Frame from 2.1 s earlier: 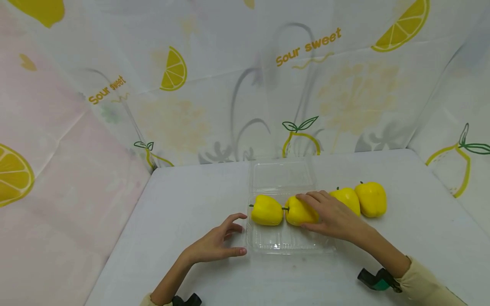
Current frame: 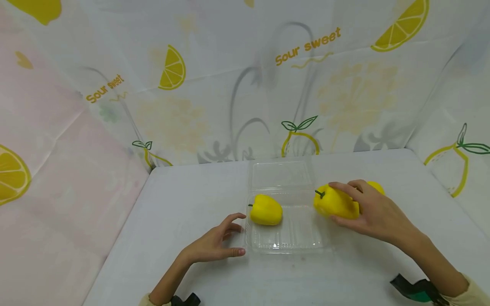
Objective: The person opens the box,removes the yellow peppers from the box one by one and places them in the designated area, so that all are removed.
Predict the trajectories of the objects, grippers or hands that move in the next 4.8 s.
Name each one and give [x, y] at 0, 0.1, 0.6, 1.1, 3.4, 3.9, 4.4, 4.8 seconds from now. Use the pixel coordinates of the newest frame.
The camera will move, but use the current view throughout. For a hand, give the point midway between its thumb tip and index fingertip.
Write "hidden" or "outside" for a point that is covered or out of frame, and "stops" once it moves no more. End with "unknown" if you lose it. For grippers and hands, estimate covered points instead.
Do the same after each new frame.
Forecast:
yellow bell pepper: [335, 201] [337, 202] [347, 205] [359, 213] [354, 236] stops
right hand: [328, 204] [331, 204] [343, 207] [353, 212] [350, 231] [335, 220] [311, 213] [294, 210]

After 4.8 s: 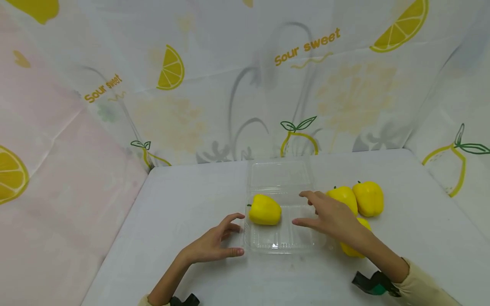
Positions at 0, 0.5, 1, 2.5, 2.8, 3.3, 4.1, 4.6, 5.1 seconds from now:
yellow bell pepper: [265, 210] [265, 210] [265, 210] [265, 210] [265, 210] [266, 209] [277, 210] [291, 208] [302, 206]
right hand: [293, 210] [278, 209] [266, 212] [260, 211] [260, 211] [261, 211] [274, 210] [288, 208] [298, 206]

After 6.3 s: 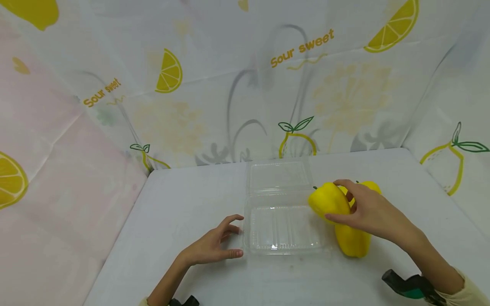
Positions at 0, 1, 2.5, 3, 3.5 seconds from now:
yellow bell pepper: [329, 201] [358, 202] [389, 225] [387, 228] hidden
right hand: [326, 201] [355, 201] [389, 221] [388, 225] unknown

